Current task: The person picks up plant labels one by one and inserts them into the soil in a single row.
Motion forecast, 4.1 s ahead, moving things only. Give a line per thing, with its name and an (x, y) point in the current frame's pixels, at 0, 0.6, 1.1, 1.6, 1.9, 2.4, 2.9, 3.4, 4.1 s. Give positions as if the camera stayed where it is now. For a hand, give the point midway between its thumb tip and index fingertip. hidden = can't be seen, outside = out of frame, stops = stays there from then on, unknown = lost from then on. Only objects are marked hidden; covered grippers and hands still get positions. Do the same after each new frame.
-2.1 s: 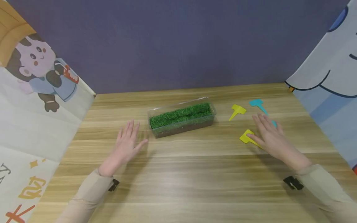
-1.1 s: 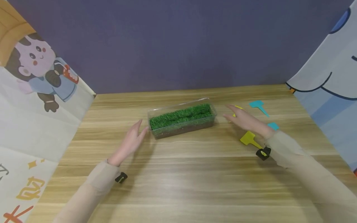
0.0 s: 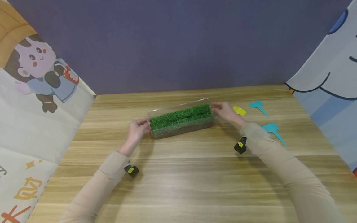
clear planter with artificial grass: (182, 120) (184, 124) (189, 127) (193, 132) (194, 135) stops
left hand: (148, 122) (151, 124) (155, 125) (157, 131) (157, 133) stops
right hand: (214, 106) (219, 113) (226, 119) (232, 126) (233, 130) (234, 132) (234, 132) (235, 131) (242, 113)

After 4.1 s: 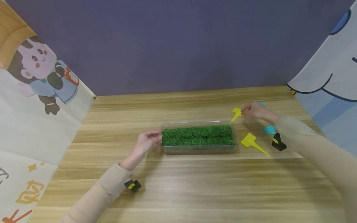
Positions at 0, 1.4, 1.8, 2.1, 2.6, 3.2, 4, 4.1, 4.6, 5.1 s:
yellow plant label: (238, 113) (238, 108) (237, 108) (237, 111) (241, 111) (240, 108) (225, 95) (221, 96) (204, 103) (191, 110)
right hand: (245, 112) (239, 112) (239, 113) (240, 115) (246, 108) (244, 102) (228, 91) (225, 91) (206, 99) (192, 106)

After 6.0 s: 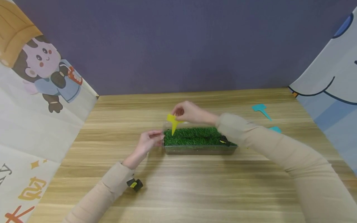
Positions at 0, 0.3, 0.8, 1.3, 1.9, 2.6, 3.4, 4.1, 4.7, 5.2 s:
yellow plant label: (175, 123) (173, 125) (173, 128) (172, 130) stops
right hand: (175, 118) (173, 122) (172, 125) (172, 128) (170, 129) (170, 131) (173, 126) (192, 120) (212, 118) (231, 119)

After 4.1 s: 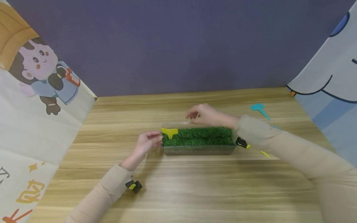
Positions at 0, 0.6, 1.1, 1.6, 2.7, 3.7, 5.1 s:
right hand: (190, 121) (210, 118) (229, 119) (244, 125) (249, 140) (249, 144) (252, 143)

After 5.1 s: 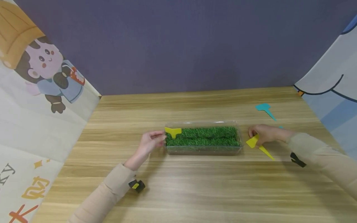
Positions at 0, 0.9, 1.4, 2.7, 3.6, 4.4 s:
yellow plant label: (256, 144) (255, 140) (255, 134) (254, 114) (229, 115) (203, 121)
right hand: (257, 144) (256, 136) (258, 130) (259, 110) (234, 112) (209, 119)

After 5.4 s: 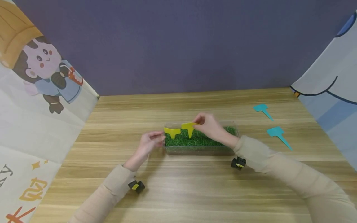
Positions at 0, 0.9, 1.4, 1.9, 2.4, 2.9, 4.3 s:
right hand: (194, 126) (193, 129) (193, 130) (193, 131) (193, 132) (193, 132) (223, 123)

